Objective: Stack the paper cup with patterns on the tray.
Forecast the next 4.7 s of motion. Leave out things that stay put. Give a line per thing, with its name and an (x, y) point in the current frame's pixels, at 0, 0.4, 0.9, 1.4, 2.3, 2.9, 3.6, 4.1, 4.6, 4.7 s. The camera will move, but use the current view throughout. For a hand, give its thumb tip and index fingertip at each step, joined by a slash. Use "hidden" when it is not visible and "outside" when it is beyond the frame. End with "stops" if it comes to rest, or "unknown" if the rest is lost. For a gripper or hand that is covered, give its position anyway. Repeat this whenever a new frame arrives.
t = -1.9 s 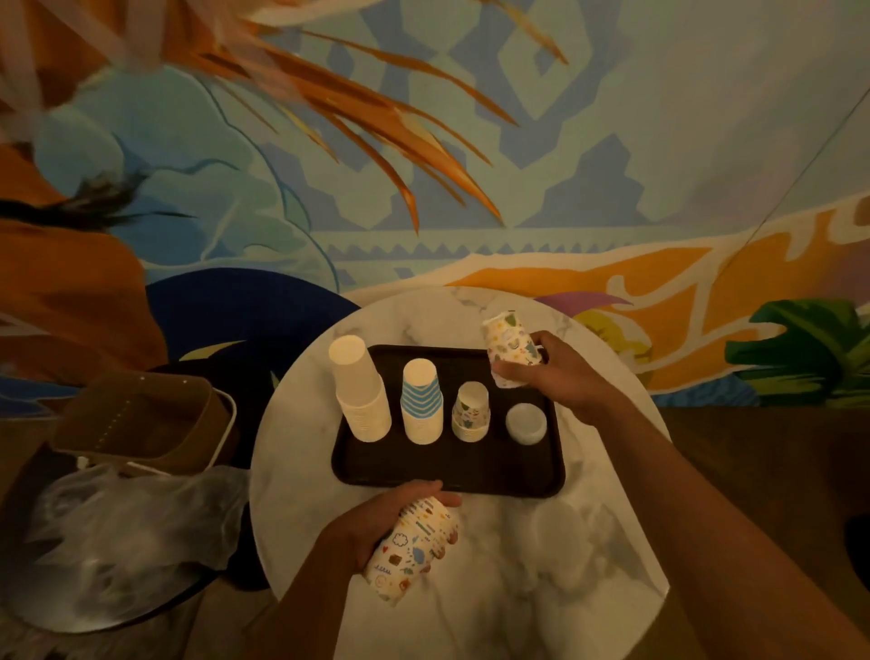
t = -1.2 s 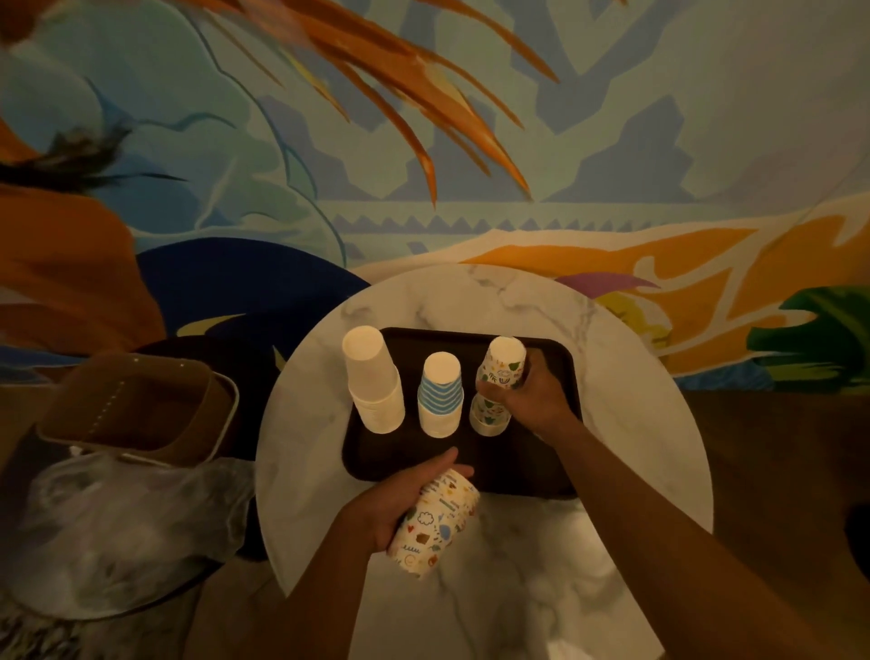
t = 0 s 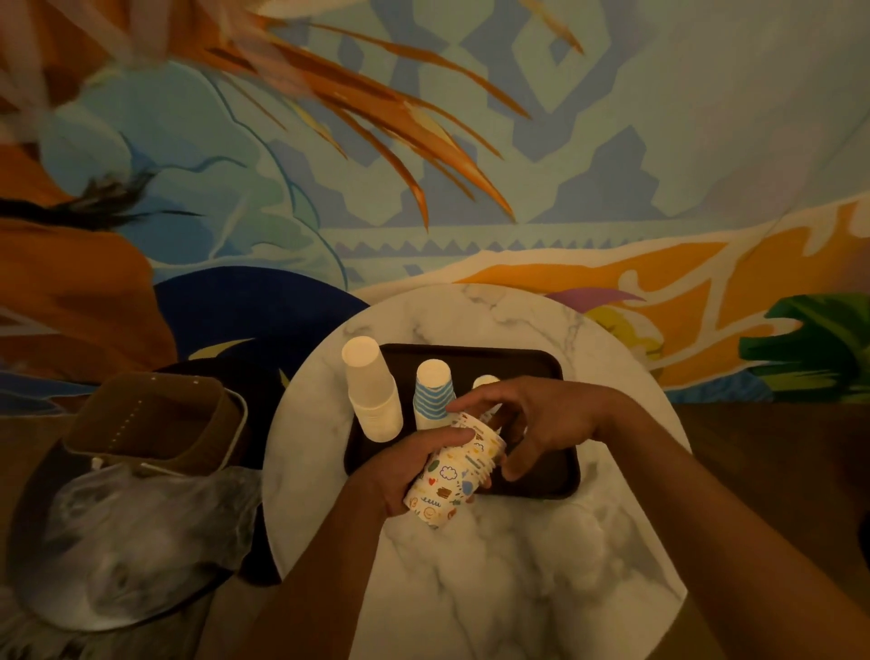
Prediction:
patterned paper cup: hidden (523, 457) (528, 386) (514, 351) (485, 398) stops
patterned paper cup: hidden hidden hidden hidden hidden hidden (558, 483) (545, 419) (515, 345) (512, 343)
stack of patterned paper cups: (454, 472) (488, 499) (459, 502) (442, 468) (440, 465) (478, 464) (524, 507) (479, 495) (450, 468) (444, 462)
left hand: (476, 437)/(483, 443) (526, 465)/(516, 455) (478, 453)/(487, 446) (448, 414)/(465, 431) (446, 428)/(463, 435) (486, 428)/(503, 438) (551, 478)/(551, 479) (496, 460)/(488, 462) (454, 444)/(460, 440) (445, 446)/(454, 437)
right hand: (508, 476)/(449, 407) (555, 495)/(498, 444) (536, 432)/(532, 374) (486, 376)/(517, 361) (468, 416)/(502, 385) (508, 453)/(482, 405) (587, 518)/(545, 463) (559, 462)/(546, 402) (490, 369)/(533, 346) (485, 364)/(529, 345)

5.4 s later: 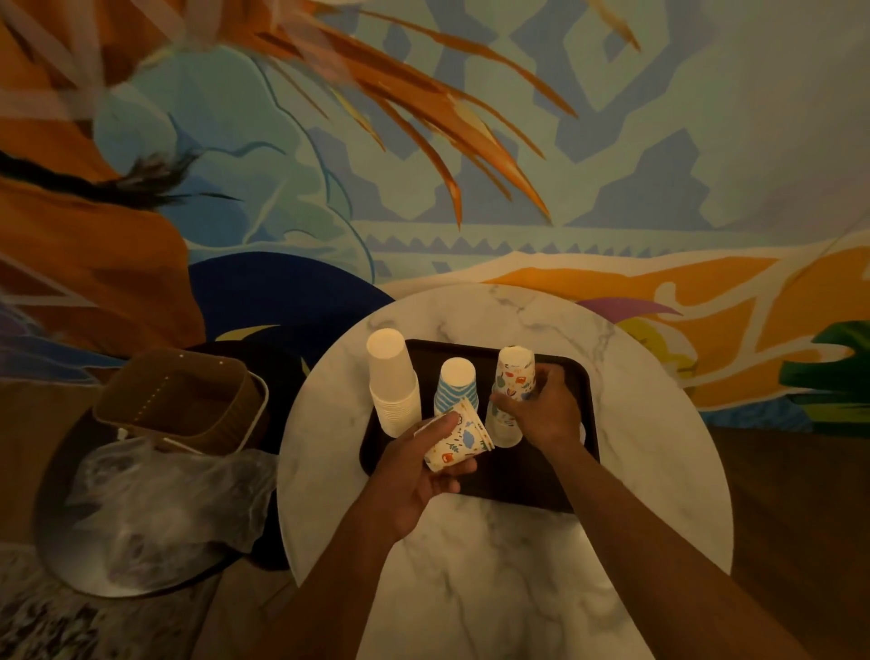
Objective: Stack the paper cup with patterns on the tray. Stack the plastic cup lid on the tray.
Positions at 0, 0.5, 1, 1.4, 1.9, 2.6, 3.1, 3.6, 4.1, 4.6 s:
patterned paper cup: (514, 374) (517, 400) (517, 400) (517, 400) hidden hidden hidden hidden hidden hidden
stack of patterned paper cups: (455, 437) (466, 391) (496, 360) (519, 367) (522, 387) (519, 395) stops
clear plastic bag: (595, 564) (595, 564) (595, 564) (595, 564) (595, 564) (579, 548) (583, 544) (580, 550) (576, 568) (579, 557)
stack of plastic cup lids: (597, 555) (597, 555) (597, 555) (597, 555) (597, 555) (583, 550) (586, 547) (582, 548) (578, 571) (575, 553)
left hand: (458, 423)/(459, 420) (475, 391)/(463, 390) (516, 364)/(482, 346) (536, 389)/(510, 341) (529, 407)/(507, 351) (615, 582)/(588, 543) (625, 577)/(574, 526) (620, 589)/(580, 516) (580, 611)/(598, 529) (638, 580)/(564, 519)
right hand: (493, 395)/(534, 370) (509, 416)/(552, 370) (547, 432)/(574, 387) (578, 472)/(592, 423) (620, 547)/(605, 480) (608, 568)/(602, 541) (608, 558)/(612, 514) (609, 564)/(608, 554) (611, 571)/(604, 523) (619, 584)/(632, 579)

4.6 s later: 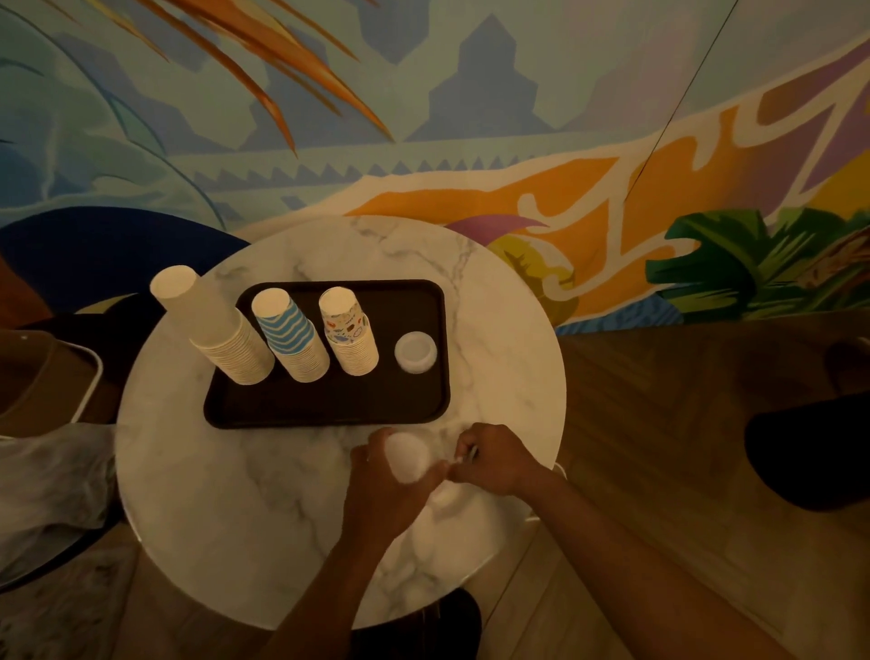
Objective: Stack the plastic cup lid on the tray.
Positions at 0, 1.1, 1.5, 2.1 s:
clear plastic bag: (421, 460) (398, 490) (394, 468) (414, 481)
stack of plastic cup lids: (406, 456) (380, 527) (361, 526) (366, 513)
left hand: (451, 466)/(394, 428) (403, 466)/(412, 477) (375, 464)/(385, 472) (385, 456)/(397, 470)
right hand: (449, 474)/(460, 468) (440, 392)/(428, 382) (496, 360)/(495, 344) (460, 463)/(447, 456)

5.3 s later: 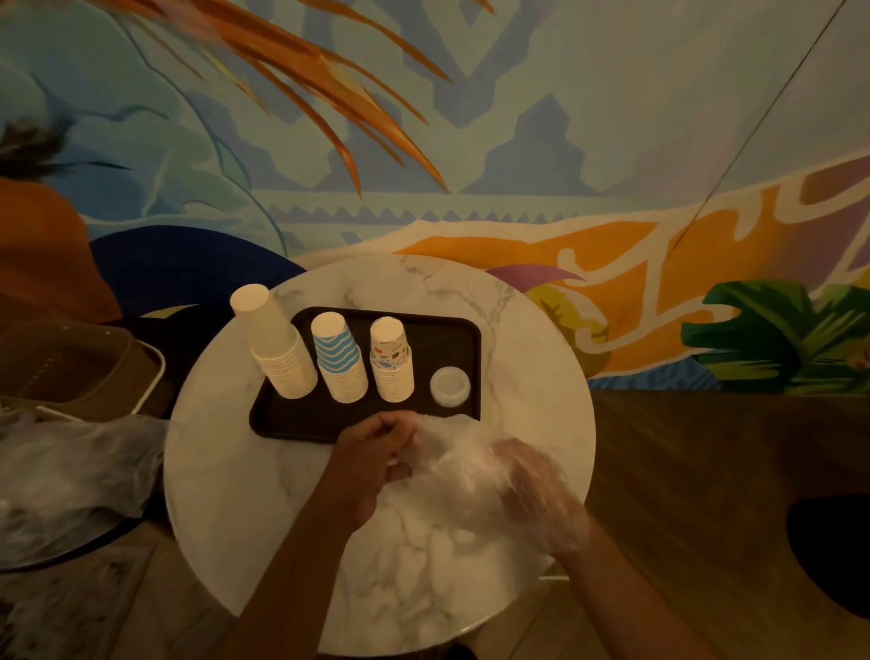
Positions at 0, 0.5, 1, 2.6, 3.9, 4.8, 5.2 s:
clear plastic bag: (478, 476) (425, 527) (218, 431) outside (28, 468) (42, 480) (42, 480)
stack of plastic cup lids: (466, 467) (455, 457) (350, 450) (225, 413) (264, 439) (229, 418) (322, 418)
left hand: (409, 425)/(419, 421) (426, 518)/(403, 516) (182, 475)/(176, 493) outside (105, 464)/(88, 442) (157, 457)/(170, 401) (348, 463)/(317, 386)
right hand: (488, 468)/(481, 463) (476, 434)/(446, 436) (351, 430)/(347, 424) (225, 388)/(239, 384) (266, 417)/(275, 413) (232, 395)/(233, 395) (327, 403)/(322, 401)

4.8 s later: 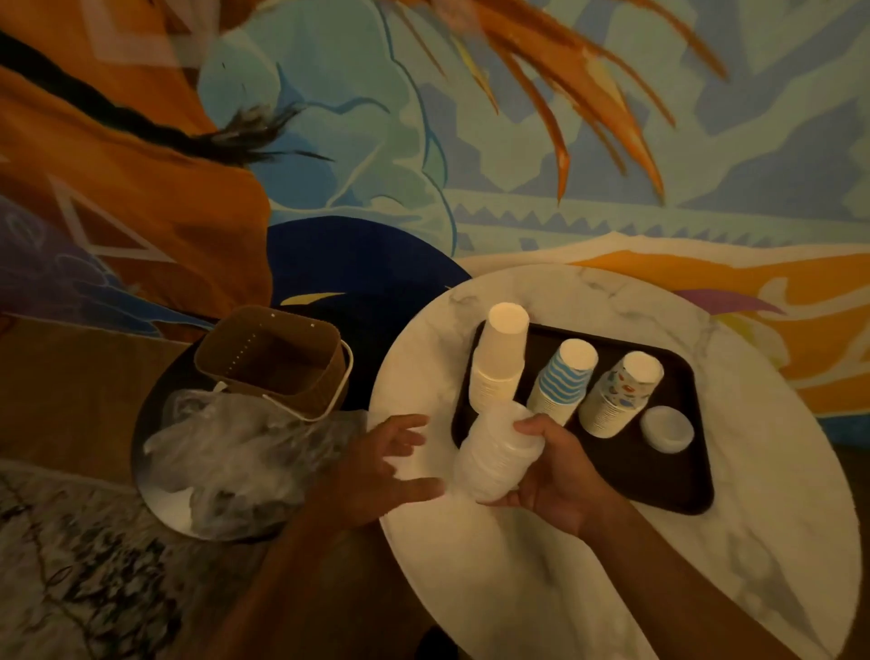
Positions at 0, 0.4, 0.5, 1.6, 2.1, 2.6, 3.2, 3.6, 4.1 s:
stack of plastic cup lids: (498, 450) (618, 472) (651, 482) (730, 526) (730, 511) (698, 497) (670, 491) (651, 498) (650, 496)
translucent plastic cup lid: hidden hidden hidden hidden hidden (712, 490) (716, 418) (680, 420) (672, 422)
left hand: (451, 491)/(432, 422) (669, 537)/(607, 433) (702, 540)/(647, 446) (772, 572)/(726, 498) (783, 567)/(731, 480) (756, 551)/(689, 460) (722, 527)/(663, 454) (700, 529)/(643, 462) (699, 529)/(642, 464)
right hand: (511, 429)/(488, 421) (633, 459)/(598, 447) (666, 471)/(628, 459) (758, 514)/(749, 494) (736, 520)/(727, 484) (700, 503)/(700, 476) (698, 442)/(716, 402) (666, 450)/(679, 399) (659, 454)/(673, 400)

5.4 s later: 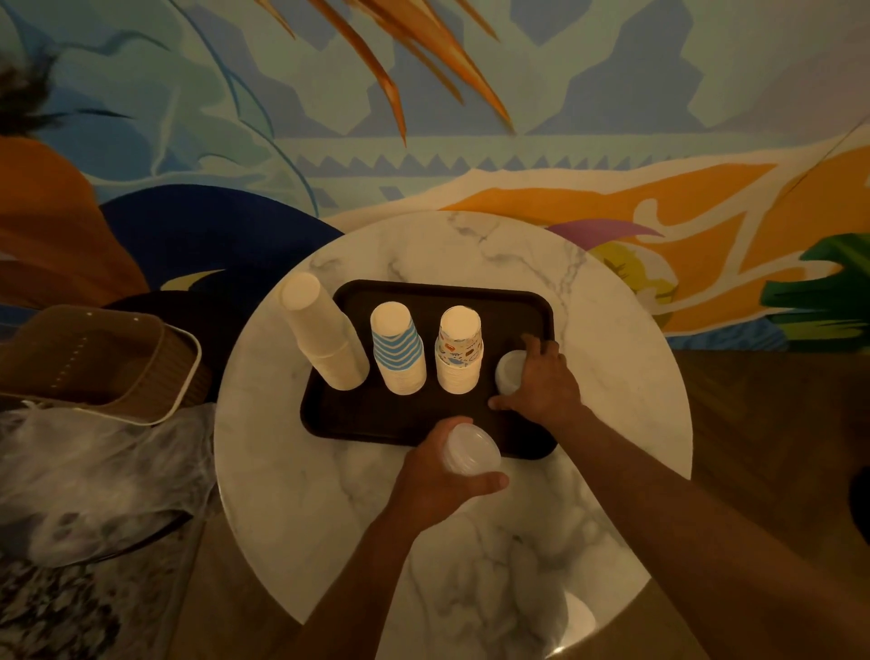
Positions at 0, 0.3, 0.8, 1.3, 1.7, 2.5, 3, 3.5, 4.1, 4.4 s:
stack of plastic cup lids: (470, 450) (480, 441) (497, 443) (491, 437) (481, 442) (465, 445) (477, 435) (477, 432) (483, 436) (480, 452)
translucent plastic cup lid: hidden hidden hidden hidden (509, 439) (518, 368) (514, 368) (516, 366) (525, 375) (525, 375)
left hand: (509, 480)/(471, 419) (518, 472)/(483, 408) (538, 485)/(508, 403) (518, 488)/(493, 408) (516, 484)/(493, 413) (496, 470)/(467, 410) (509, 461)/(477, 402) (508, 455)/(477, 399) (517, 474)/(485, 404) (511, 501)/(483, 414)
right hand: (490, 407)/(527, 339) (492, 399)/(542, 363) (474, 456)/(500, 431) (477, 451)/(496, 427) (492, 444)/(502, 432) (505, 394)/(531, 344) (504, 397)/(525, 345) (507, 400)/(538, 336) (464, 439)/(485, 432) (459, 463)/(478, 442)

